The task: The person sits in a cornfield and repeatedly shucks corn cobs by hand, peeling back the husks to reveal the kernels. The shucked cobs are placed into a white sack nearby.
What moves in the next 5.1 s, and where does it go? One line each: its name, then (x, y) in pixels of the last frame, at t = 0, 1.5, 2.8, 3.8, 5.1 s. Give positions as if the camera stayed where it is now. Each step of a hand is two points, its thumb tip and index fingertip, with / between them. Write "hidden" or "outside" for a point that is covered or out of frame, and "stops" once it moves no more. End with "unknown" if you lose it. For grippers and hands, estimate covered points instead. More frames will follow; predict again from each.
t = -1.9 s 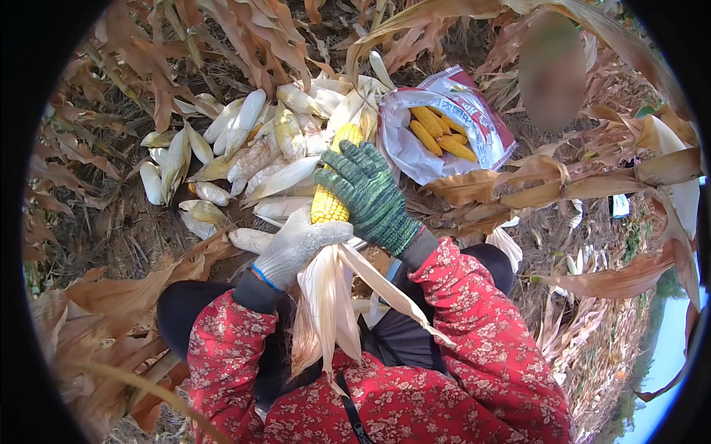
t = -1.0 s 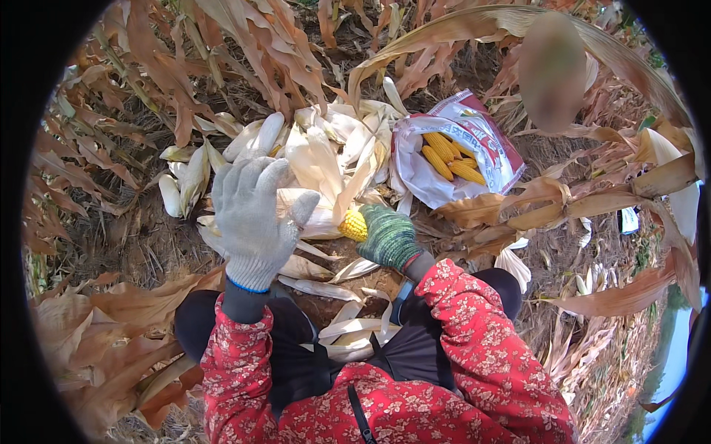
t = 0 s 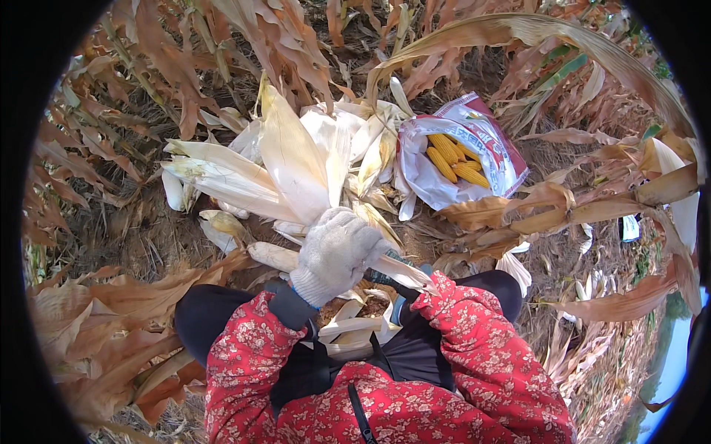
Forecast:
yellow corn cob: hidden (377, 258) (352, 276) (357, 304) (361, 284)
bunch of pale corn husks: (283, 172) (351, 113) (298, 179) (317, 212) (337, 185)
left hand: (380, 247)/(378, 236) (255, 190)/(277, 191) (269, 170)/(267, 156) (257, 169)/(262, 175) (338, 220)/(319, 200)
right hand: (354, 268)/(346, 245) (398, 225)/(341, 233) (337, 264)/(325, 252) (343, 287)/(339, 294) (350, 266)/(345, 263)

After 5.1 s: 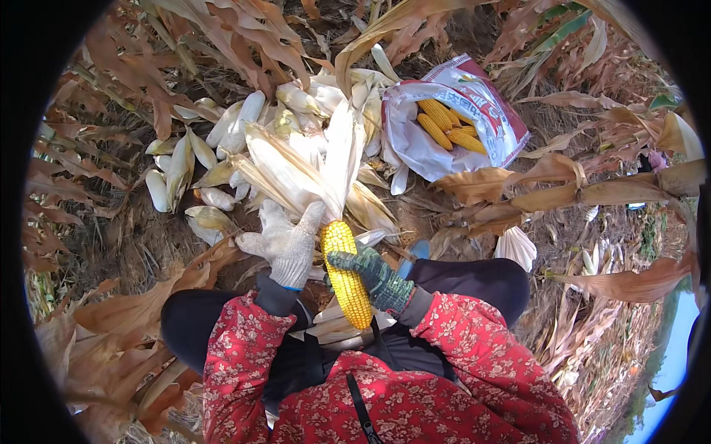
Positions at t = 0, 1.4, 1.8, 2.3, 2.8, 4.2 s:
yellow corn cob: (345, 274) (337, 294) (344, 281) (333, 244) (328, 251) (349, 251)
bunch of pale corn husks: (309, 169) (296, 188) (295, 178) (293, 160) (264, 165) (110, 234)
left hand: (314, 207)/(291, 188) (234, 180)/(250, 218) (77, 221)/(97, 250) (196, 183)/(220, 162) (296, 200)/(285, 182) (118, 237)/(140, 205)
right hand: (331, 257)/(328, 252) (330, 274)/(302, 278) (329, 268)/(315, 261) (319, 270)/(329, 233) (321, 273)/(333, 231) (340, 226)/(337, 230)

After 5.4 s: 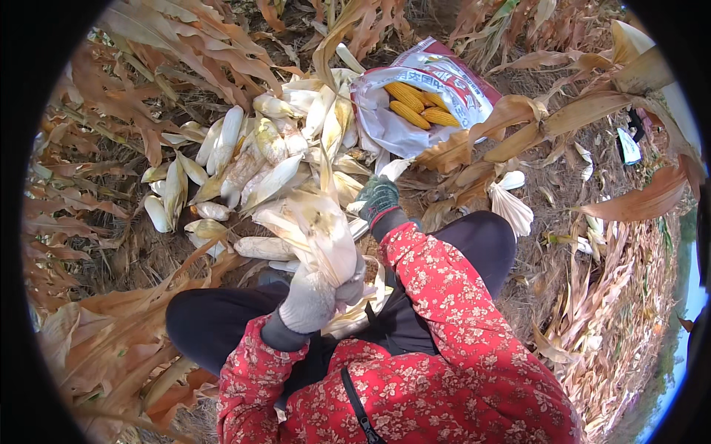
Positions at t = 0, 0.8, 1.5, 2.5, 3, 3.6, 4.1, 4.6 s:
bunch of pale corn husks: (314, 231) (309, 222) (319, 194) (322, 231) (326, 234) (325, 237) (284, 219) (243, 218)
left hand: (328, 243)/(341, 260) (291, 230)/(288, 224) (265, 224)/(259, 223) (298, 243)/(294, 233) (325, 250)/(318, 239) (319, 257)/(316, 244) (284, 237)/(279, 232) (258, 234)/(246, 230)
right hand: (368, 185)/(376, 185) (318, 210)/(323, 207) (344, 188)/(351, 175) (325, 212)/(342, 179) (321, 208)/(326, 199) (363, 157)/(363, 166) (360, 167)/(366, 168) (350, 213)/(356, 206)

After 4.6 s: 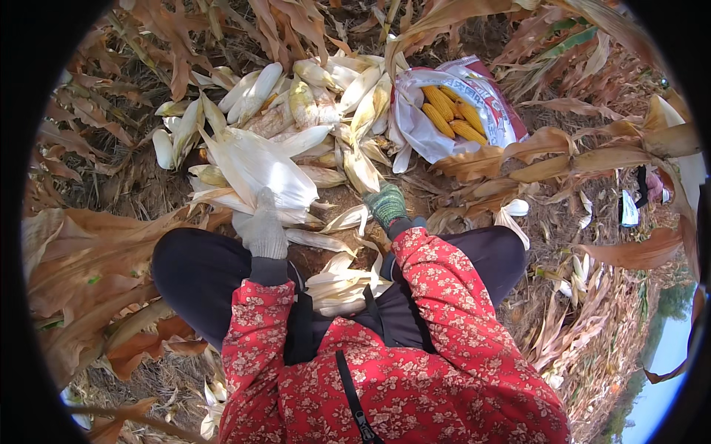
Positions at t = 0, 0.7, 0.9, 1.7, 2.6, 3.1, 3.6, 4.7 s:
bunch of pale corn husks: (258, 172) (394, 146) (389, 169) (345, 184) (344, 191) (332, 212) (334, 218) (335, 226)
left hand: (269, 192)/(256, 185) (303, 196)/(299, 193) (289, 184)/(297, 180) (293, 190)/(285, 176) (301, 186)/(293, 168) (293, 191)/(293, 187) (305, 187)/(310, 179) (326, 213)/(326, 203)
right hand: (359, 197)/(365, 192) (405, 143)/(408, 140) (384, 162)/(380, 152) (360, 185)/(356, 175) (354, 184)/(348, 177) (337, 194)/(340, 184) (331, 205)/(341, 194) (342, 185)/(342, 183)

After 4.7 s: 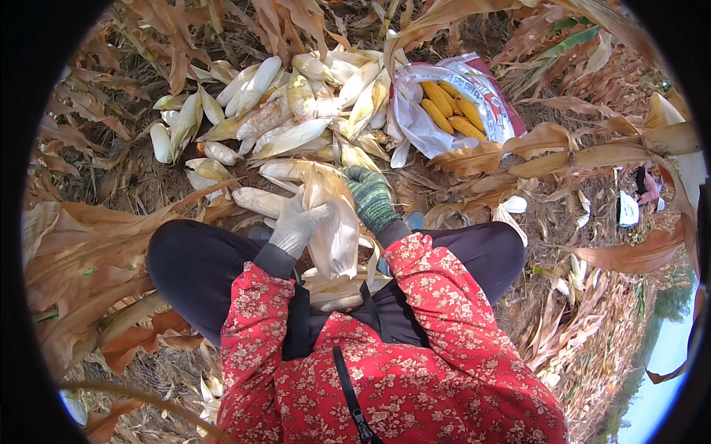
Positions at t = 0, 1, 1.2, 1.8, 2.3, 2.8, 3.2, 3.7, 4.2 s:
bunch of pale corn husks: (331, 220) (305, 202) (288, 196) (286, 196) (281, 192) (269, 194) (266, 193) (302, 187) (431, 198)
left hand: (322, 207)/(322, 197) (284, 180)/(279, 171) (266, 176)/(256, 168) (260, 177)/(248, 170) (255, 181)/(247, 173) (244, 178)/(236, 171) (243, 172)/(237, 161) (265, 179)/(261, 167) (152, 175)/(156, 149)
right hand: (338, 179)/(339, 176) (330, 197)/(326, 186) (334, 199)/(329, 196) (337, 199)/(336, 192) (357, 172)/(356, 182) (338, 198)/(334, 197) (345, 215)/(352, 204) (331, 188)/(333, 168) (443, 201)/(451, 189)

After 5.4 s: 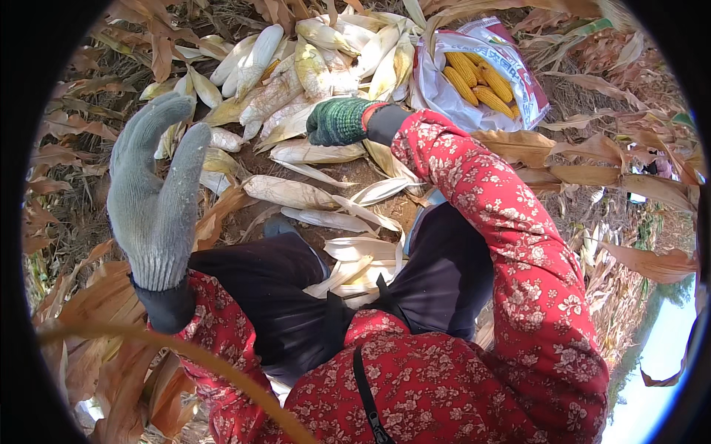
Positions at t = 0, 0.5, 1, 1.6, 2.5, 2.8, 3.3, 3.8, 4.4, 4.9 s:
ear of corn in pale husk: (289, 192) (279, 195) (359, 180) (330, 150) (321, 156) (298, 141) (306, 148) (385, 85) (401, 78) (404, 88)
left hand: (200, 136)/(184, 112) (181, 150)/(168, 118) (320, 213)/(313, 155) (320, 138)/(322, 143) (283, 111)/(293, 103) (261, 111)/(271, 94) (270, 150)/(257, 105) (367, 282)/(367, 261) (379, 178)/(350, 145) (382, 192)/(382, 189)
right hand: (317, 146)/(318, 139) (289, 216)/(298, 190) (362, 164)/(351, 162) (345, 149)/(324, 146) (346, 135)/(313, 147) (325, 148)/(305, 140) (334, 166)/(310, 153) (407, 50)/(377, 56) (414, 67)/(399, 54) (435, 56)/(407, 49)

